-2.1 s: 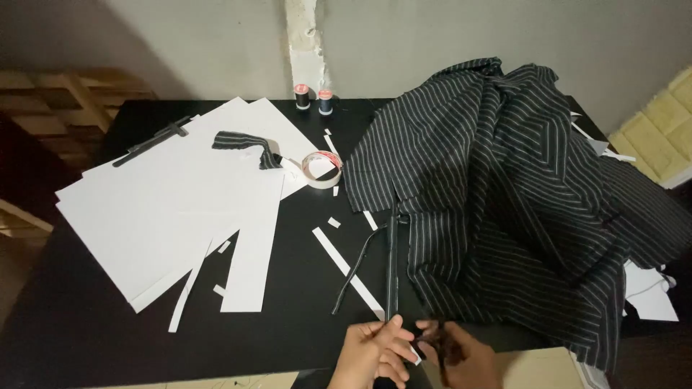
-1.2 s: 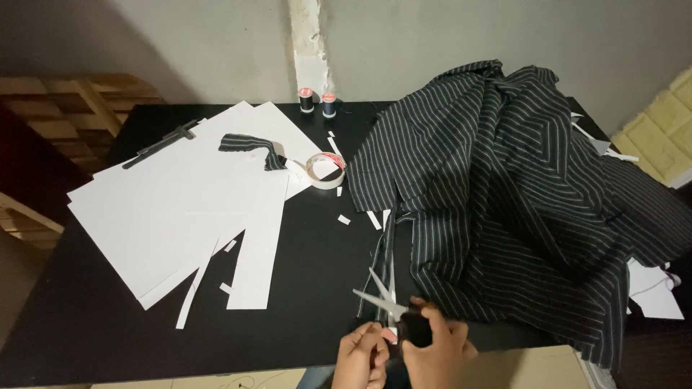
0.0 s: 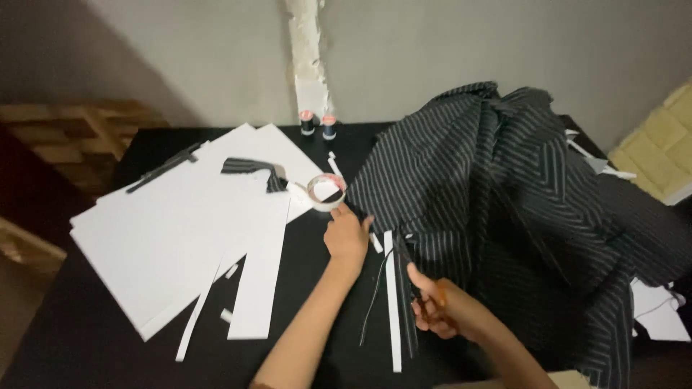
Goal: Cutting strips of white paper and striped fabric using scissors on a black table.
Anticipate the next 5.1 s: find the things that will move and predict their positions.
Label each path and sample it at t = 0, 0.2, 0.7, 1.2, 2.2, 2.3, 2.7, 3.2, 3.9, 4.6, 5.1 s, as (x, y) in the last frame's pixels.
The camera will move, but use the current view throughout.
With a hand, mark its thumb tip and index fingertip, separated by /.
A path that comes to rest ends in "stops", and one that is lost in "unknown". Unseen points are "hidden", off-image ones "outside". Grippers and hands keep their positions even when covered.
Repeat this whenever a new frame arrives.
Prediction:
scissors with black and orange handles: (408, 263) (412, 246) (402, 245) (405, 240) (404, 234) (402, 230) (405, 225) (405, 222) (404, 220) (439, 184) (434, 194)
large black striped fabric: (487, 214) (489, 210) (480, 201) (476, 192) (478, 194) (478, 194) (479, 195) (480, 195) (481, 195) (482, 178) (470, 168)
long striped fabric strip: (407, 303) (407, 303) (407, 303) (407, 303) (407, 303) (407, 303) (407, 303) (407, 303) (407, 303) (407, 267) (404, 255)
left hand: (372, 217)/(344, 210) (367, 213)/(362, 218) (380, 208)/(361, 202) (372, 204)/(352, 196) (378, 207)/(353, 199) (378, 207)/(354, 199) (383, 208)/(355, 202) (382, 208)/(353, 203) (379, 207)/(350, 201) (396, 197)/(394, 206) (391, 196)/(393, 207)
right hand: (407, 262)/(420, 312) (418, 255)/(426, 302) (408, 248)/(416, 294) (414, 239)/(414, 285) (396, 240)/(414, 270) (400, 232)/(410, 267) (395, 219)/(407, 259) (392, 216)/(404, 256) (391, 215)/(404, 250) (444, 178)/(467, 209) (435, 193)/(462, 212)

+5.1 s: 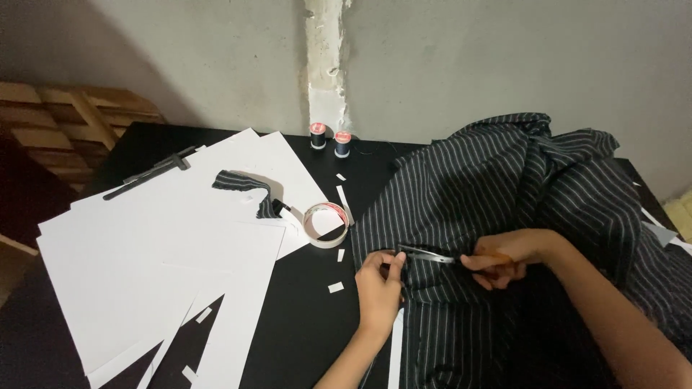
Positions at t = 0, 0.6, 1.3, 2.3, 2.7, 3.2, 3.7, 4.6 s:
scissors with black and orange handles: (456, 260) (442, 241) (588, 200) (683, 134) outside (507, 330) outside (526, 370)
large black striped fabric: (508, 238) (501, 238) (517, 252) (593, 65) (496, 157) (490, 181) stops
long striped fabric strip: (409, 330) (406, 323) (395, 328) hidden hidden (657, 282) hidden outside
left hand: (402, 255)/(403, 268) (399, 256)/(400, 270) (366, 246)/(367, 256) (518, 134)/(514, 134) (494, 168)/(477, 177) (630, 75)/(627, 102) outside (376, 368)/(376, 363)
right hand: (459, 262)/(489, 290) (451, 254)/(479, 256) (571, 234)/(589, 236) outside outside/(689, 137) (526, 365)/(537, 338) outside outside

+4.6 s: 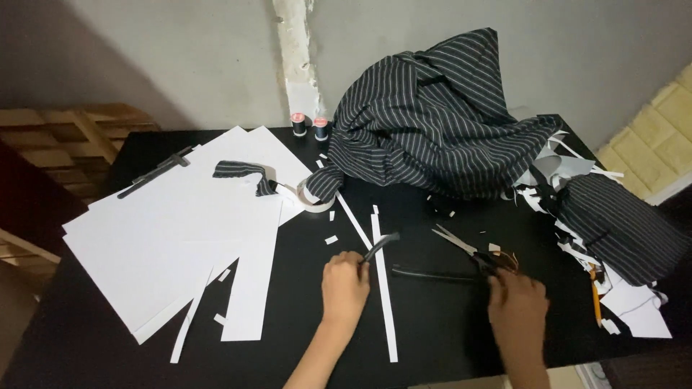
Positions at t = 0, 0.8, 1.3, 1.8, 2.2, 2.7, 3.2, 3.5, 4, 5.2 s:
scissors with black and orange handles: (476, 254) (476, 254) (476, 254) (476, 254) (476, 254) (476, 254) (476, 254) (476, 254) (477, 258) (421, 264)
long white paper strip: (384, 287) (396, 289) (543, 276) (378, 241) (240, 296) (257, 300) (269, 299) (248, 304) (245, 313) (281, 305)
long striped fabric strip: (465, 278) (463, 280) (469, 279) (345, 329) (310, 327) (288, 335) (302, 356) (277, 373) (266, 374) (303, 350)
narrow striped fabric strip: (374, 250) (286, 271) stops
striped fabric-covered cap: (621, 227) (621, 227) (621, 227) (621, 227) (621, 227) (621, 227) (621, 227) (621, 227) (621, 227) (617, 122)
left hand: (362, 267)/(362, 264) (389, 300)/(394, 281) (411, 275)/(410, 255) (301, 329)/(298, 333) (255, 295)/(260, 298) (268, 308)/(273, 305) (279, 307)/(284, 315) (263, 328)/(263, 336) (258, 332)/(260, 339) (300, 325)/(304, 330)
right hand: (492, 284)/(497, 273) (422, 332)/(427, 331) (559, 330)/(553, 330) (386, 292)/(363, 280) (297, 248)/(304, 220) (412, 340)/(411, 295) (404, 349)/(413, 295) (419, 354)/(405, 305) (489, 277)/(465, 245) (650, 144)/(660, 157)

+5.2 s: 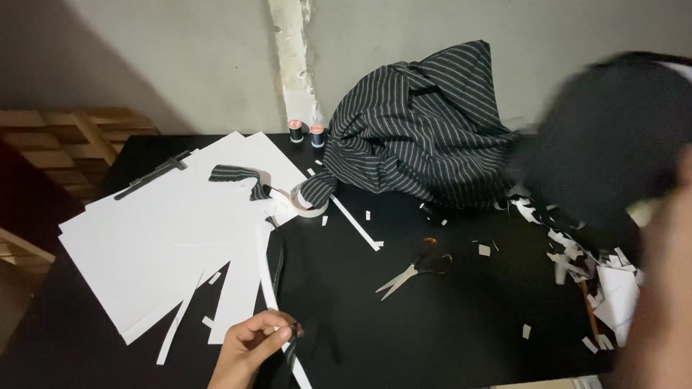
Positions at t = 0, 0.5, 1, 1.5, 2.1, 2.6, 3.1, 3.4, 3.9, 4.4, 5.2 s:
scissors with black and orange handles: (414, 269) (414, 269) (414, 269) (414, 269) (414, 269) (440, 254) (445, 252) stops
long white paper strip: (275, 311) (264, 316) (317, 271) (304, 285) (228, 325) (204, 283) (328, 311) (342, 318) (422, 292) (413, 270) (417, 255)
long striped fabric strip: (292, 357) (285, 367) (329, 346) (378, 298) (332, 322) (327, 328) (327, 328) (325, 326) (372, 307) (351, 301) (344, 292)
striped fabric-covered cap: (611, 135) (391, 168) stops
left hand: (290, 332)/(294, 337) (285, 341)/(288, 345) (336, 279)/(340, 279) (318, 278)/(320, 282) (240, 320)/(234, 336) (224, 317)/(196, 269) (311, 320)/(320, 311) (320, 344)/(316, 328) (372, 351)/(360, 318) (305, 342)/(299, 322) (312, 339)/(301, 305)
right hand: (644, 158)/(653, 170) (431, 161)/(428, 155) (384, 270)/(366, 260) (374, 284)/(365, 294) (414, 316)/(425, 329) (436, 272)/(437, 250) (355, 325)/(350, 321) (349, 328)/(353, 327) (430, 304)/(435, 295) (434, 294)/(434, 287) (422, 282)/(415, 275)

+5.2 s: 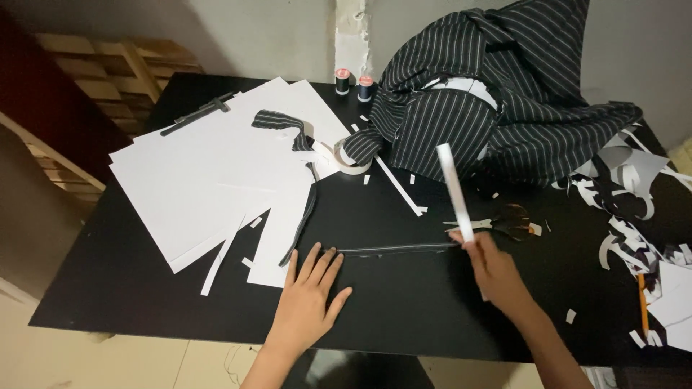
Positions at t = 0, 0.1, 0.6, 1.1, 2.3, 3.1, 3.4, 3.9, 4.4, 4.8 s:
long white paper strip: (464, 221) (467, 211) (375, 249) (379, 246) (385, 247) (390, 245) (388, 245) (386, 246) (385, 252) (385, 253)
left hand: (351, 289)/(342, 255) (353, 287)/(342, 253) (336, 282)/(324, 252) (324, 276)/(323, 250) (322, 262)/(330, 248) (312, 253)/(334, 235) (316, 249)/(333, 237) (324, 255)/(331, 246) (324, 256)/(333, 256) (332, 254)/(332, 259)
right hand: (466, 249)/(458, 242) (470, 241)/(462, 232) (402, 250)/(382, 242) (415, 251)/(393, 241) (432, 256)/(418, 243) (427, 255)/(418, 243) (424, 261)/(416, 243) (398, 253)/(392, 237) (385, 249)/(380, 243) (378, 259)/(372, 239)

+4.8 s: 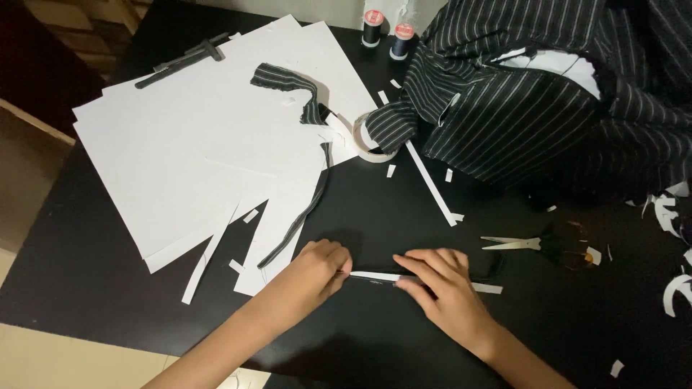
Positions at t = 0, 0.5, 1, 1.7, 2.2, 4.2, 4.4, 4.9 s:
long white paper strip: (409, 280) (416, 297) (432, 350) (405, 261) (300, 162) (271, 166) (271, 167) (277, 175)
long striped fabric strip: (391, 278) (390, 295) (400, 374) (421, 284) (449, 266) hidden hidden hidden
striped fabric-covered cap: (515, 117) (515, 117) (515, 117) (515, 117) (515, 117) outside outside outside
left hand: (341, 271)/(341, 281) (335, 310)/(351, 299) outside (321, 274)/(326, 266) (234, 221)/(241, 216) (227, 219)/(225, 208) (231, 216)/(224, 204) (431, 136)/(436, 129)
right hand: (399, 285)/(393, 259) (418, 296)/(415, 305) outside/(444, 379) (508, 295)/(504, 289) (548, 285)/(538, 265) outside outside (551, 255)/(543, 234)

